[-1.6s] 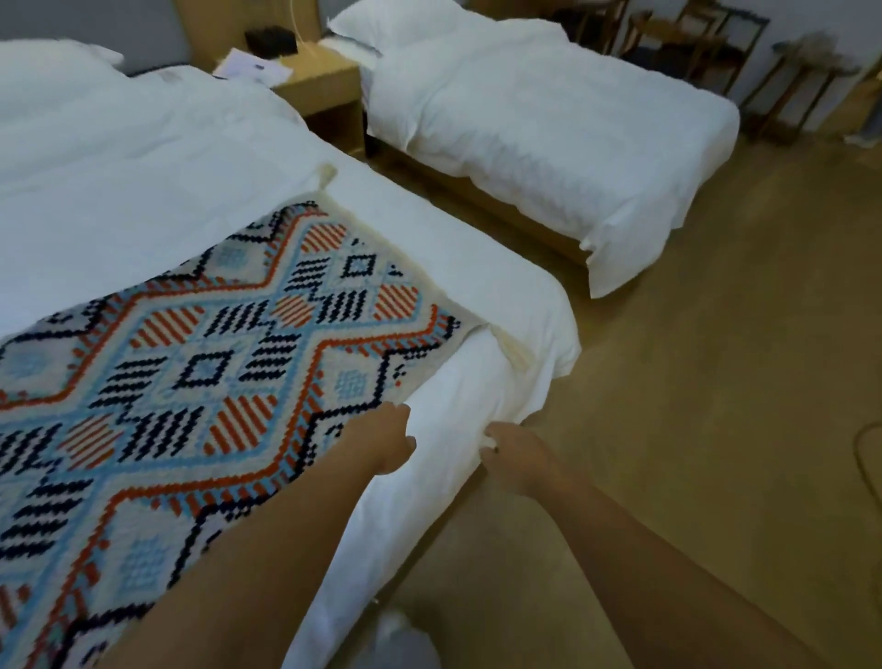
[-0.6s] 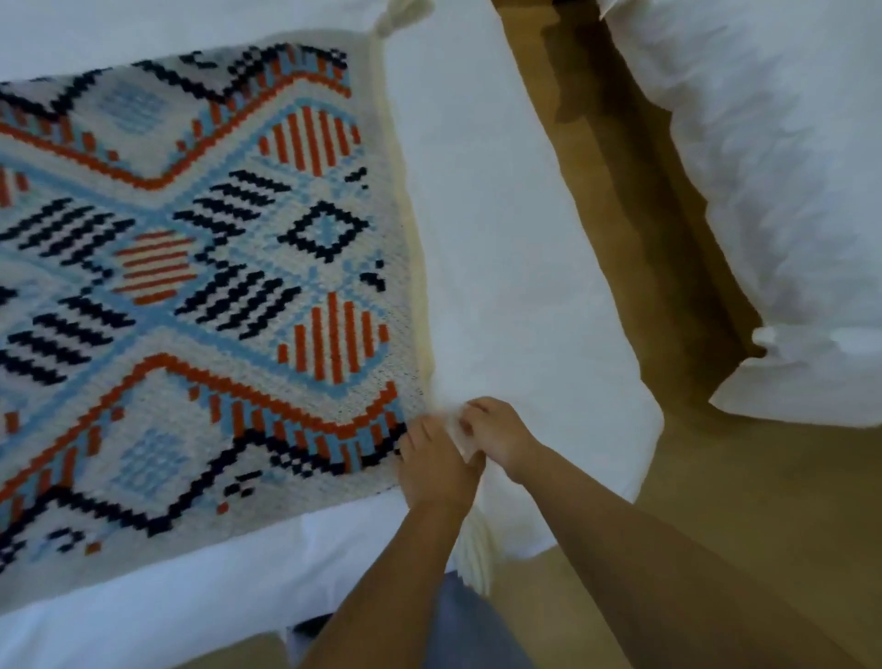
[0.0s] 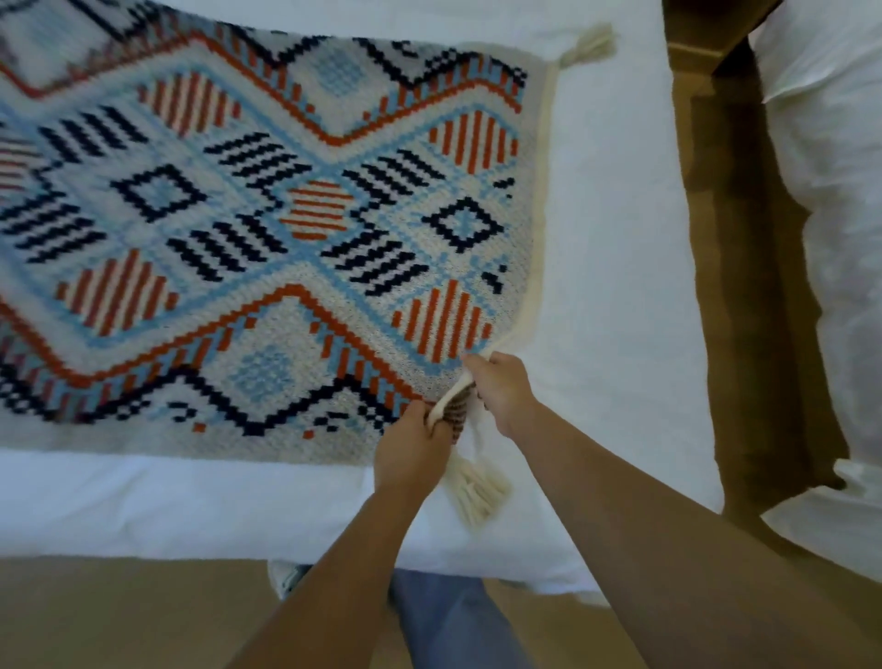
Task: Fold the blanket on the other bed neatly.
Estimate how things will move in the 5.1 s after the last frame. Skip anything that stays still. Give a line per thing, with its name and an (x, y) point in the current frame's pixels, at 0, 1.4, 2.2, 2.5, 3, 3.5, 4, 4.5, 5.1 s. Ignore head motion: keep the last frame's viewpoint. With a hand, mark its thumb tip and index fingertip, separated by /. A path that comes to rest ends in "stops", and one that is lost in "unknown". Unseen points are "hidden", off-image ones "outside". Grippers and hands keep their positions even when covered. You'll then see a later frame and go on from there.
patterned knit blanket with tassels: (207, 221) outside outside outside outside outside outside outside outside
left hand: (439, 417)/(437, 428) outside outside outside outside outside outside outside outside
right hand: (463, 355)/(474, 374) outside outside outside outside outside outside/(33, 111) outside outside

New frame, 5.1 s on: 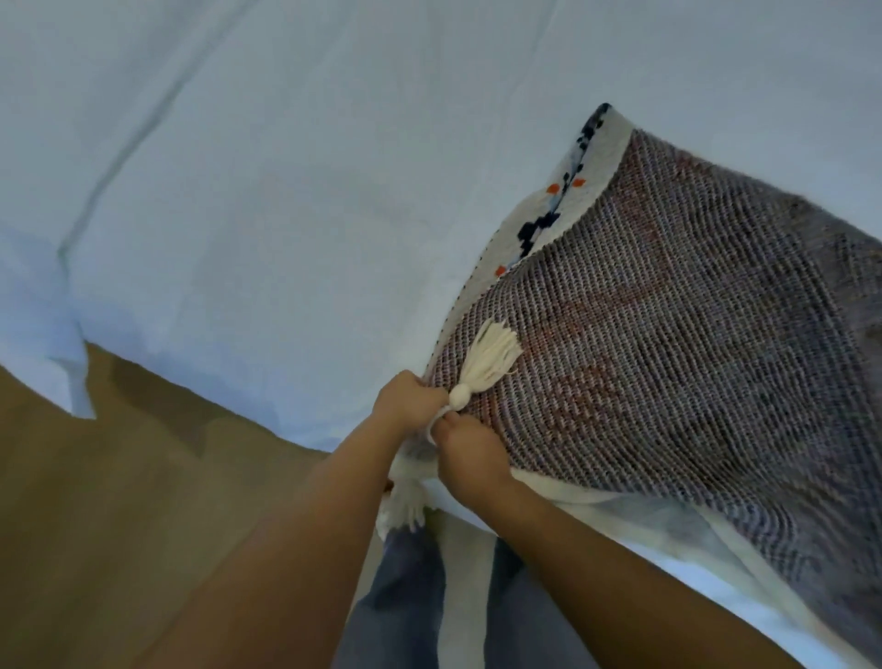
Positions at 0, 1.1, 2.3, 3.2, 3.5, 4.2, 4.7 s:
patterned knit blanket with tassels: (689, 352) (765, 381) (655, 290) (707, 335) (713, 353) (726, 370) (725, 397)
left hand: (443, 394)/(430, 397) (502, 307)/(496, 316) (550, 133)/(556, 127) (483, 320)/(469, 313) (429, 427)/(426, 421) (587, 512)/(621, 489) (600, 518)/(607, 517)
right hand: (441, 437)/(432, 424) (517, 376)/(515, 376) (592, 68)/(582, 63) (466, 318)/(496, 302) (402, 427)/(422, 402) (695, 555)/(709, 548) (751, 596)/(732, 573)

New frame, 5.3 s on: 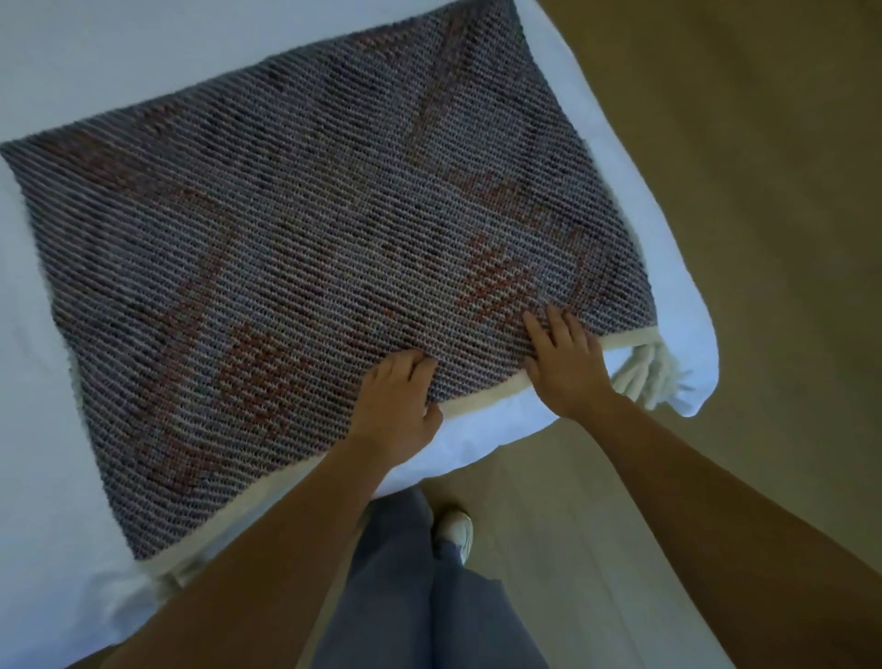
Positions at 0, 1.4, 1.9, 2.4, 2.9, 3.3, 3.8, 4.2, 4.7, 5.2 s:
patterned knit blanket with tassels: (338, 248) (418, 190) (412, 167) (342, 236) (217, 276) (189, 289) (182, 280) (175, 266) (145, 247) (186, 244)
left hand: (437, 397)/(433, 353) (619, 198)/(575, 170) (559, 120)/(538, 129) (379, 111)/(388, 114) (116, 249)/(134, 242) (53, 309)/(68, 312) (68, 308)/(68, 314) (7, 214)/(38, 247) (3, 136)/outside (69, 152)/(46, 166)
right hand: (527, 355)/(531, 310) (621, 263)/(629, 272) (600, 264)/(630, 278) (382, 287)/(411, 303) (134, 429)/(148, 436) (125, 483)/(144, 482) (108, 510)/(132, 507) (98, 337)/(100, 351) (21, 124)/(39, 89) (141, 123)/(142, 94)

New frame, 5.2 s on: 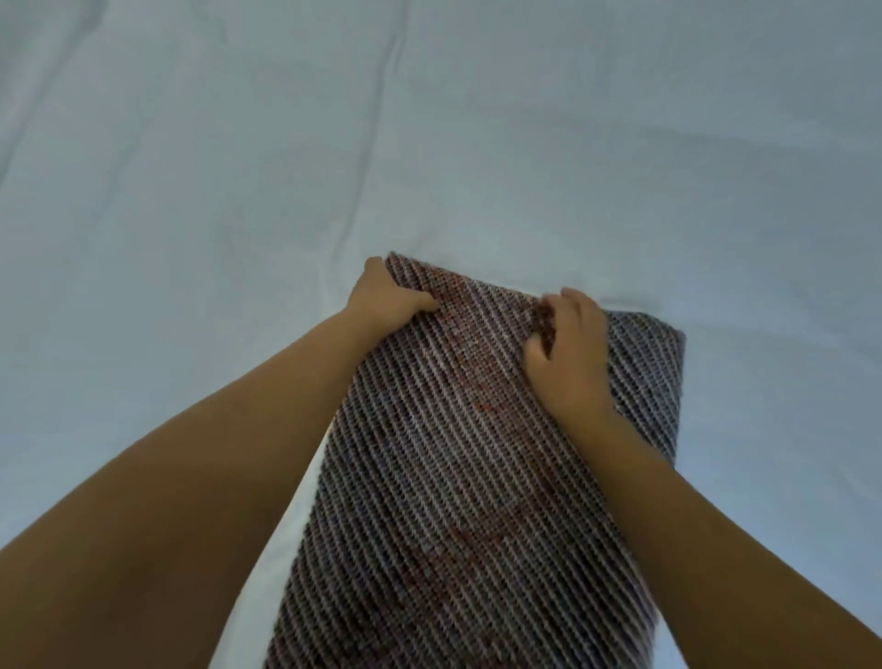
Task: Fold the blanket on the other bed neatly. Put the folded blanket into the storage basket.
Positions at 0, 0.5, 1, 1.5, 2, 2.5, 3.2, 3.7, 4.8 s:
patterned knit blanket with tassels: (482, 469) (501, 512) outside outside outside outside outside outside outside
left hand: (440, 301)/(399, 277) (443, 295)/(435, 271) (380, 435)/(343, 430) outside outside (419, 628)/(393, 548) outside/(330, 603) outside outside
right hand: (531, 330)/(547, 294) (618, 348)/(679, 351) (767, 549)/(820, 587) outside outside (500, 641)/(525, 574) outside/(605, 618) outside outside

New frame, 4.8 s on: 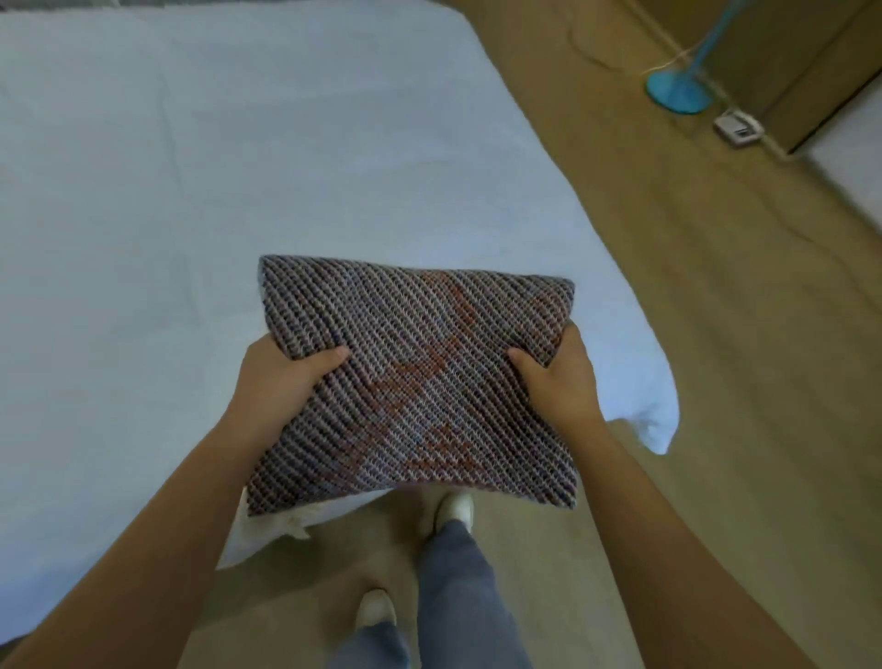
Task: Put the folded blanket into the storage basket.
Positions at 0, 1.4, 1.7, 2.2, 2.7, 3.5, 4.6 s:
patterned knit blanket with tassels: (418, 379) hidden hidden hidden outside outside outside

